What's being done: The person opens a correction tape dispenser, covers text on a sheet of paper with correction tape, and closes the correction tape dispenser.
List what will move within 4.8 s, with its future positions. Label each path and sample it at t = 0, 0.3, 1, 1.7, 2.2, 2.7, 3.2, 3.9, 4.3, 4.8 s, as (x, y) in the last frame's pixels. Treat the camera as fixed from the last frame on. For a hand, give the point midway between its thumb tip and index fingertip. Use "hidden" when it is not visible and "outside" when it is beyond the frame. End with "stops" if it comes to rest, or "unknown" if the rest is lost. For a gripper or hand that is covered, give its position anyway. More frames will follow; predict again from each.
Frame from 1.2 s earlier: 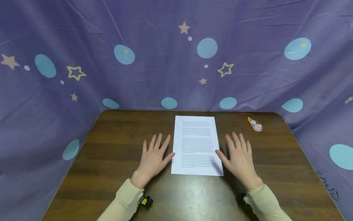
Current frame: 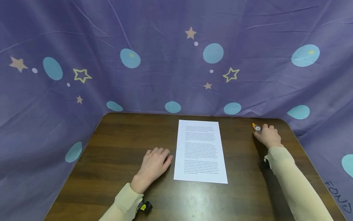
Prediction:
orange and clear correction tape dispenser: (258, 128) (257, 129) (245, 134) (223, 145) (217, 147) (213, 148) (211, 150) (210, 148) (213, 150) (217, 142)
left hand: (166, 155) (167, 156) (168, 155) (173, 156) (174, 157) (181, 158) (197, 150) (200, 153) (201, 155) (183, 145)
right hand: (256, 132) (255, 133) (243, 136) (220, 147) (212, 149) (209, 149) (207, 151) (206, 148) (205, 150) (210, 143)

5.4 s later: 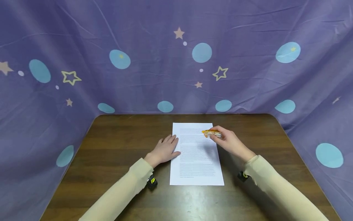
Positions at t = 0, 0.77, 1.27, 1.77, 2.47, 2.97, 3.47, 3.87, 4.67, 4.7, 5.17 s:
orange and clear correction tape dispenser: (212, 133) (208, 131) (191, 130) (186, 130) (185, 130) (186, 131) (186, 130) (186, 131) (189, 131) (190, 131) (192, 131)
printed sheet of paper: (195, 152) (197, 159) stops
right hand: (206, 134) (202, 133) (186, 132) (181, 132) (181, 132) (181, 133) (181, 133) (182, 133) (186, 133) stops

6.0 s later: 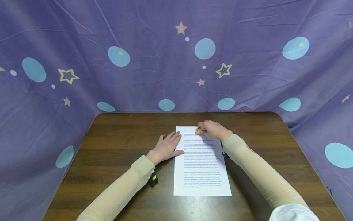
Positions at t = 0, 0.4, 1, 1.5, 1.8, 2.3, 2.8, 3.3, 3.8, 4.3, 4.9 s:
orange and clear correction tape dispenser: (199, 130) (203, 130) (209, 130) (214, 130) (216, 130) (216, 131) (214, 129) (201, 131) stops
right hand: (195, 133) (200, 133) (205, 133) (212, 131) (213, 131) (213, 132) (210, 131) (197, 133) stops

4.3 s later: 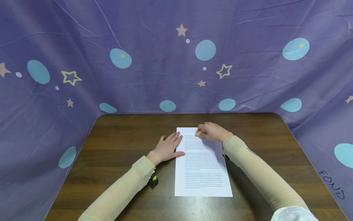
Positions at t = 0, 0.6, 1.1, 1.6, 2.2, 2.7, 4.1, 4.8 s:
orange and clear correction tape dispenser: (199, 132) (199, 132) (200, 132) (203, 132) (210, 132) (215, 133) (218, 133) (209, 132)
right hand: (195, 135) (196, 134) (198, 135) (200, 134) (206, 134) (211, 134) (215, 133) (205, 134)

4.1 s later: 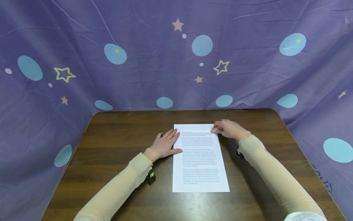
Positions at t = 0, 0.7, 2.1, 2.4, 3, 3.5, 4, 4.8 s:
orange and clear correction tape dispenser: (215, 129) (206, 128) (189, 131) (186, 131) (186, 131) (190, 131) (194, 131) (198, 131)
right hand: (213, 130) (202, 130) (184, 133) (182, 133) (183, 133) (188, 133) (191, 133) (195, 133)

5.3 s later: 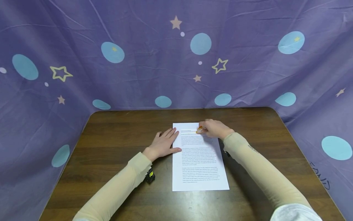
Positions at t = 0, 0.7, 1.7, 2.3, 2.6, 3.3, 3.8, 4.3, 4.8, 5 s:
orange and clear correction tape dispenser: (200, 130) (206, 130) (212, 130) (212, 127) (212, 128) (203, 129) (192, 131) (189, 131) stops
right hand: (197, 132) (202, 131) (210, 130) (210, 129) (209, 129) (199, 132) (189, 133) (185, 132) stops

